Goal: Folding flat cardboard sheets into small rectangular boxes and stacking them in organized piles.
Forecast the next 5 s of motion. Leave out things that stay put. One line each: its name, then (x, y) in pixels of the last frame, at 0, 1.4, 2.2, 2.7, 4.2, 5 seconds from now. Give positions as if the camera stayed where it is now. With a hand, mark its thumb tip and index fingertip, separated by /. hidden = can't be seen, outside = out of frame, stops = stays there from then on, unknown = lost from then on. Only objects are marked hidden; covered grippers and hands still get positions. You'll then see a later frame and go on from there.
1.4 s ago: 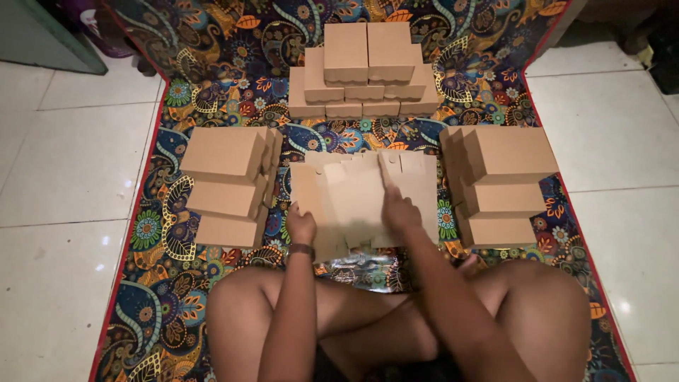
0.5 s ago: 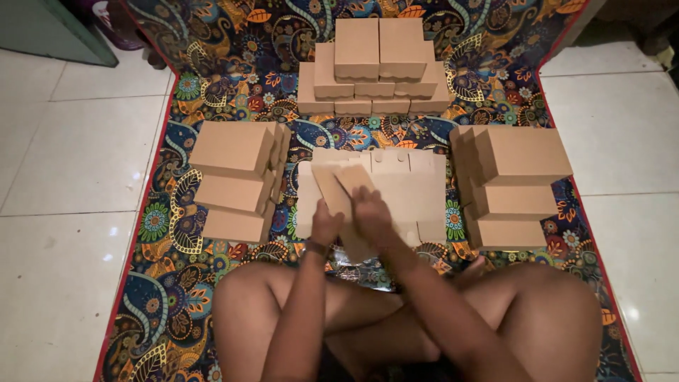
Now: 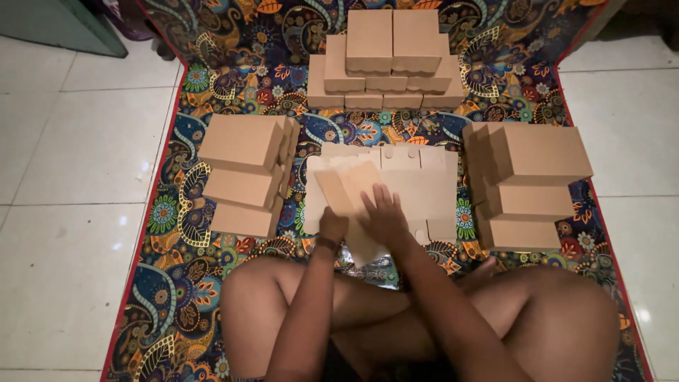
brown cardboard folding box: (353, 202) (368, 189) (378, 180) (378, 182) (375, 177) (367, 177)
left hand: (346, 219)/(339, 211) (341, 204)/(336, 203) (336, 206)/(329, 206) (351, 210)/(342, 204) (359, 212)/(352, 208) (338, 206)/(327, 190)
right hand: (358, 214)/(362, 192) (401, 160)/(411, 147) (348, 226)/(355, 228) (359, 225)/(358, 224) (360, 217)/(354, 213) (404, 207)/(409, 203)

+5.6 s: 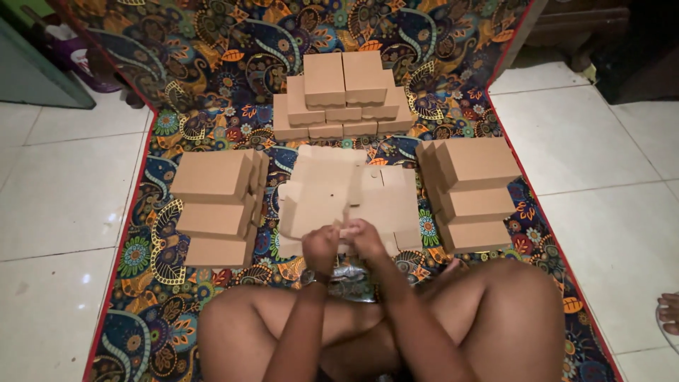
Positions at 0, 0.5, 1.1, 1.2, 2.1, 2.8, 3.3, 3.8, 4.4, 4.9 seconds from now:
brown cardboard folding box: (321, 196) (320, 196) (322, 192) (322, 192) (323, 190) (325, 205) (332, 200) (352, 200) stops
left hand: (337, 227)/(334, 239) (340, 233)/(341, 228) (337, 229)/(342, 224) (338, 229)/(342, 225) (344, 228)/(346, 224) (321, 217)/(301, 203) (359, 232)/(334, 206) (325, 227)/(323, 224) (318, 222)/(319, 223) (323, 221)/(323, 221)
right hand: (344, 234)/(348, 228) (343, 232)/(348, 224) (342, 232)/(348, 222) (342, 230)/(349, 221) (345, 229)/(344, 228) (363, 233)/(366, 225) (324, 183)/(334, 179) (336, 214)/(334, 214) (331, 215)/(328, 219) (330, 215)/(329, 211)

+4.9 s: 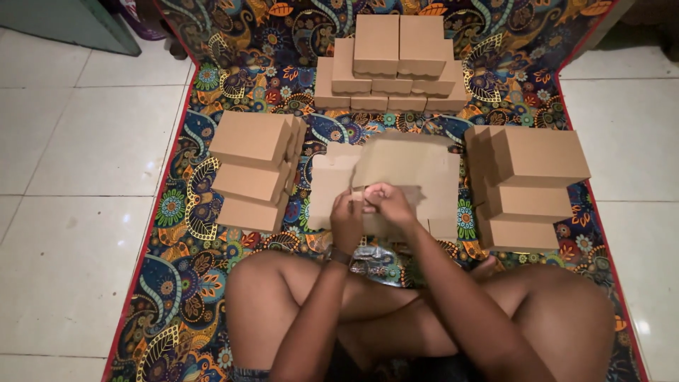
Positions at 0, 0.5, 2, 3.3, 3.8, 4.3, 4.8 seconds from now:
brown cardboard folding box: (390, 183) (377, 179) (329, 198) (339, 196) (349, 202) (359, 200) (383, 211)
left hand: (360, 200)/(359, 201) (358, 200)/(358, 200) (336, 188)/(330, 179) (364, 203)/(360, 194) (384, 215)/(389, 207) (325, 181)/(313, 179) (372, 187)/(374, 187)
right hand: (367, 195)/(366, 191) (363, 201)/(362, 201) (369, 208)/(361, 191) (376, 198)/(373, 201) (377, 207)/(382, 209) (391, 204)/(392, 207) (395, 180)/(393, 185)

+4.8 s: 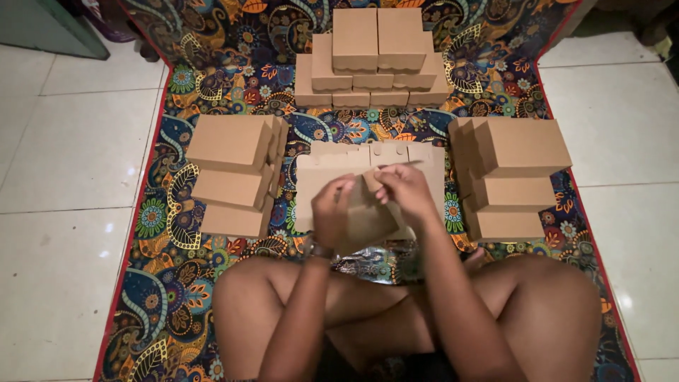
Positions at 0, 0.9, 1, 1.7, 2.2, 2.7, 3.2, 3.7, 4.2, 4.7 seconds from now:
brown cardboard folding box: (366, 207) (364, 204) (364, 204) (368, 205) (374, 210) (345, 203) (336, 198) (331, 195) (328, 191) (332, 196)
left hand: (353, 183)/(355, 183) (344, 183)/(347, 182) (346, 183)/(349, 183) (357, 185)/(339, 172) (355, 187)/(347, 176) (310, 180)/(299, 171) (344, 186)/(337, 186) (347, 189)/(344, 182) (346, 192)/(342, 182) (363, 191)/(361, 180)
right hand: (376, 175)/(375, 180) (355, 190)/(354, 189) (355, 190)/(355, 189) (356, 187)/(354, 182) (360, 186)/(362, 184) (380, 177)/(383, 175) (361, 183)/(359, 180) (354, 182)/(356, 182) (354, 188)/(358, 182) (357, 189)/(361, 186)

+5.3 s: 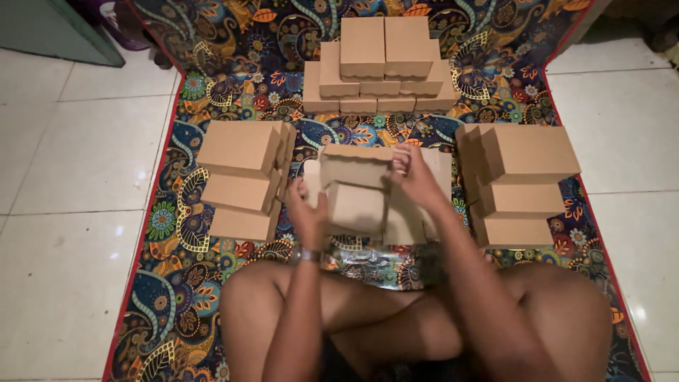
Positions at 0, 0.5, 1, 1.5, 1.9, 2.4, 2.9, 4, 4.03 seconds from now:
brown cardboard folding box: (358, 193) (358, 195) (353, 211) (348, 206) (344, 210) (343, 211) (338, 212) (345, 210) (345, 210)
left hand: (327, 194)/(304, 178) (330, 189)/(328, 164) (323, 189)/(329, 193) (308, 195)/(316, 181) (314, 200)/(319, 189) (311, 211)/(314, 202) (299, 210)/(303, 216) (325, 208)/(323, 201) (325, 208)/(322, 202)
right hand: (391, 176)/(395, 153) (393, 188)/(395, 155) (389, 193)/(377, 185) (394, 200)/(384, 182) (385, 217)/(374, 197) (376, 228)/(370, 212) (372, 234)/(347, 217) (351, 232)/(352, 202) (351, 233)/(351, 203)

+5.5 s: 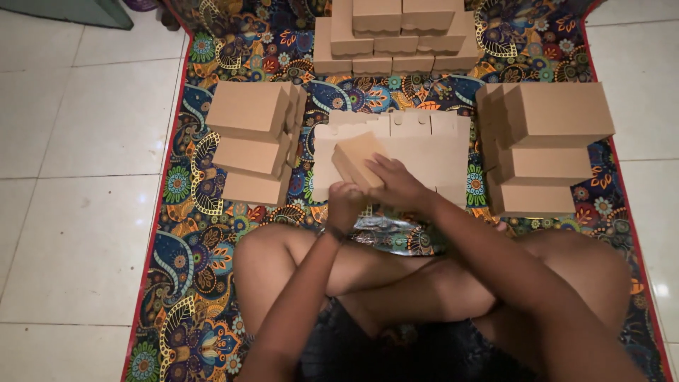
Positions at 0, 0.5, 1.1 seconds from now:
brown cardboard folding box: (362, 164) (361, 165) (415, 99)
left hand: (370, 202)/(359, 197) (358, 169)/(336, 170) (365, 166)/(364, 152)
right hand: (367, 193)/(364, 162) (359, 205)/(360, 166) (443, 104)/(444, 84)

